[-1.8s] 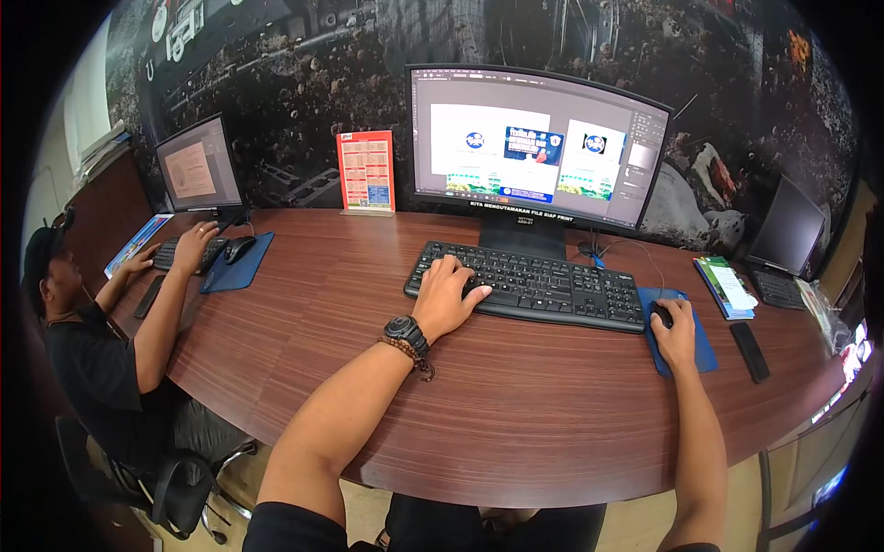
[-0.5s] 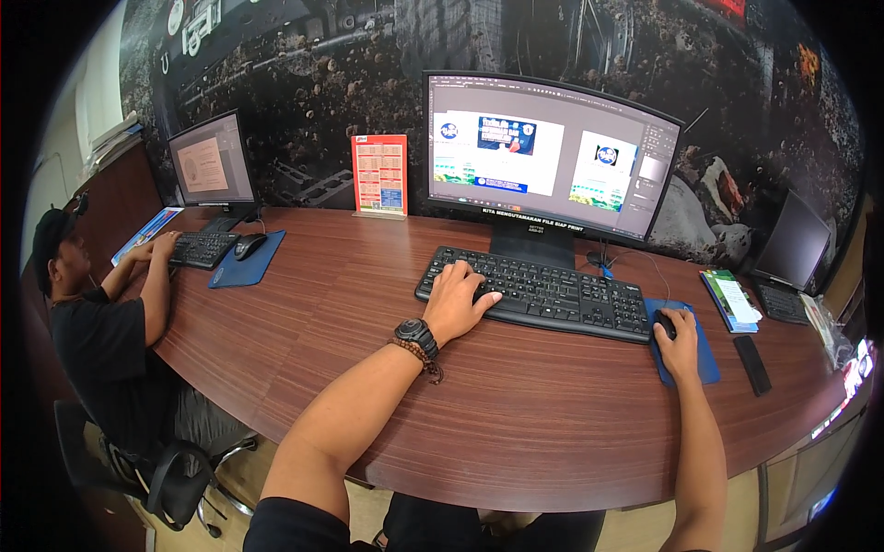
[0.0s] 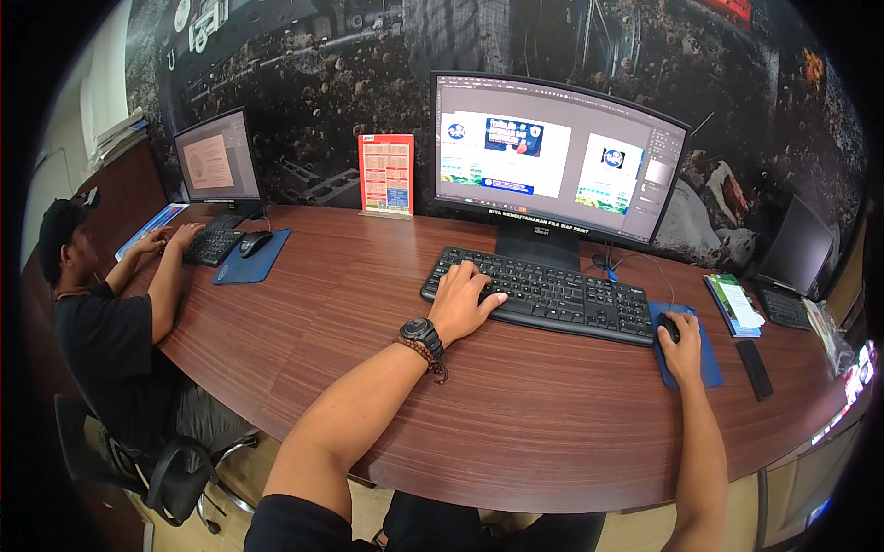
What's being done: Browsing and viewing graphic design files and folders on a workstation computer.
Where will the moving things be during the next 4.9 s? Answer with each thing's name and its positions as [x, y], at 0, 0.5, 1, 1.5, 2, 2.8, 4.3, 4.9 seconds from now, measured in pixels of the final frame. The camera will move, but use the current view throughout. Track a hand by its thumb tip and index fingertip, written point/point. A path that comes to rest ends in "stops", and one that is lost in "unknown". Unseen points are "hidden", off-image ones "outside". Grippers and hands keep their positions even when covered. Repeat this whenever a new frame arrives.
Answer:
right hand: [662, 330]/[669, 316] [660, 330]/[668, 315] [661, 330]/[668, 316] [663, 332]/[669, 318] [663, 332]/[669, 318] [666, 333]/[673, 319] [666, 332]/[673, 319] [646, 326]/[649, 312]

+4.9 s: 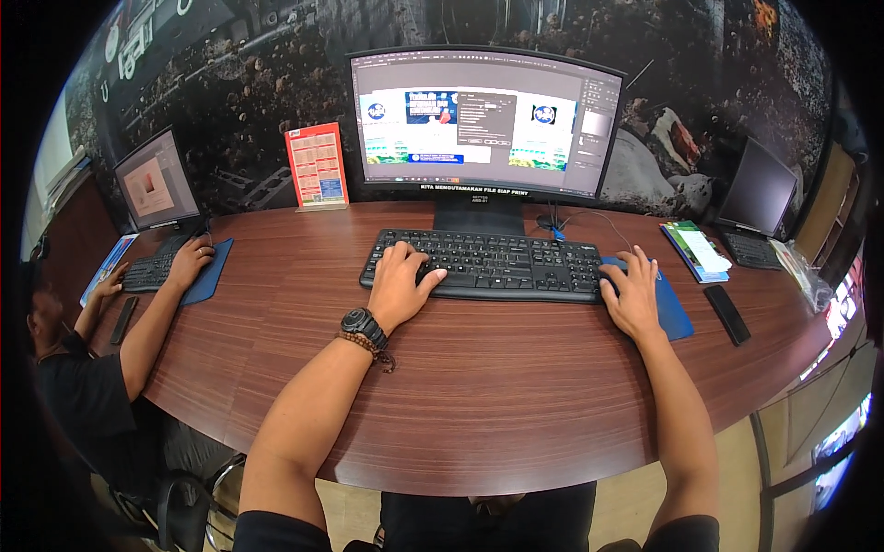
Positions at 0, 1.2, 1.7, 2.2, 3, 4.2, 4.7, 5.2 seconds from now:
right hand: [605, 284]/[606, 269] [625, 285]/[630, 272] stops

